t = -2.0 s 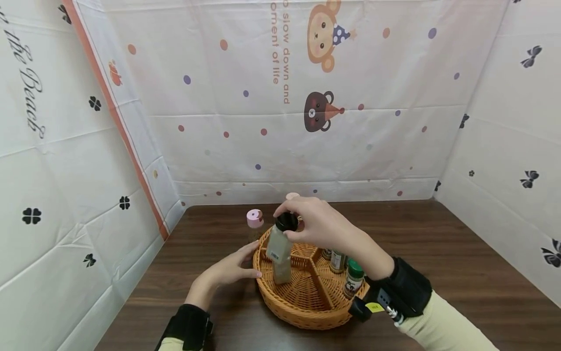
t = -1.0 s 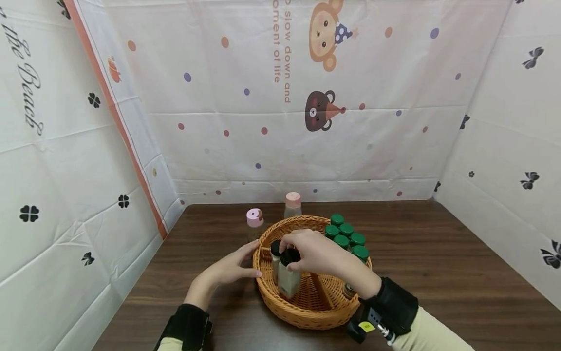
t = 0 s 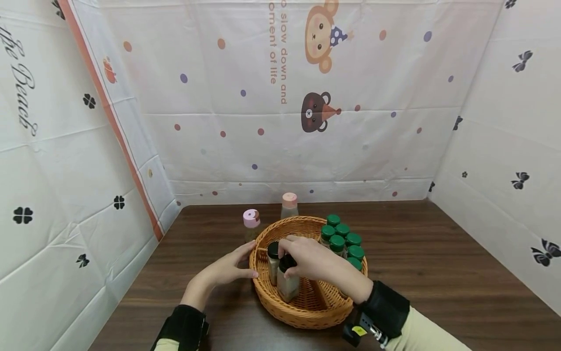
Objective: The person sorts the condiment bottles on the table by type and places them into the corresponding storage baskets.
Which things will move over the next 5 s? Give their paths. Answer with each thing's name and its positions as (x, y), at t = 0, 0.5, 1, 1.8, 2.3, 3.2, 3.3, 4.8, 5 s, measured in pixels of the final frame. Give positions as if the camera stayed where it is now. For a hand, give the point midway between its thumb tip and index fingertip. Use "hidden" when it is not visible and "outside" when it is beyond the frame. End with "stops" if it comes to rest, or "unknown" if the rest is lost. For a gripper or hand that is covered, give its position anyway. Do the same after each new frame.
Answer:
shaker with peach-pink cap: (289, 210) (289, 210) (289, 210) (289, 210) (289, 210) (289, 210) (289, 210) (278, 208) (277, 209)
right hand: (284, 271) (284, 271) (285, 271) (284, 268) (293, 251) (298, 216) (298, 211) (287, 198) (287, 202)

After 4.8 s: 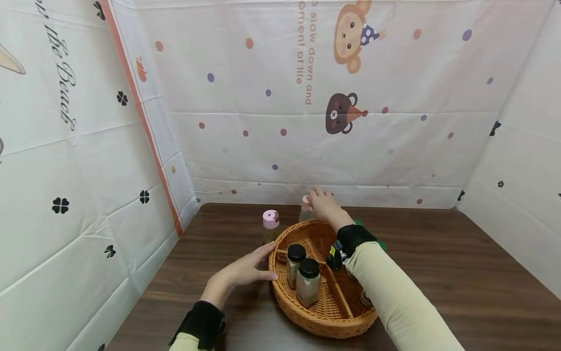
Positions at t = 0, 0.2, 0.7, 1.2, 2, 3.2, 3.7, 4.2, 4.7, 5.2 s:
shaker with peach-pink cap: (306, 212) (306, 213) (308, 213) (316, 206) (313, 206) (298, 235) stops
right hand: (308, 200) (308, 204) (312, 203) (317, 196) (315, 195) (299, 229) (299, 232) (299, 233) (297, 228) (287, 217)

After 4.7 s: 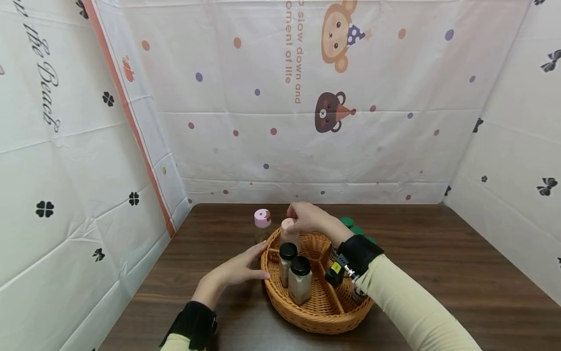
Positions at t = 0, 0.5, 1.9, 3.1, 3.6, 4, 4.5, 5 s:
brown spice shaker with lilac-pink cap: (263, 226) (263, 226) (263, 229) (272, 212) (294, 208) (306, 212) (310, 217) (311, 227)
right hand: (288, 226) (278, 216) (263, 223) (274, 200) (296, 198) (308, 200) (310, 206) (311, 214)

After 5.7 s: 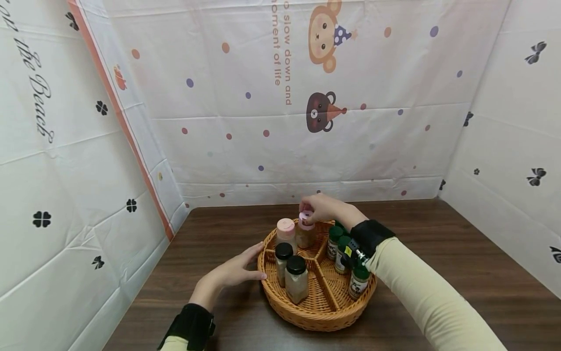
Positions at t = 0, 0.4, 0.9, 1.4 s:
right hand: (304, 219) (303, 219) (305, 219) (313, 211)

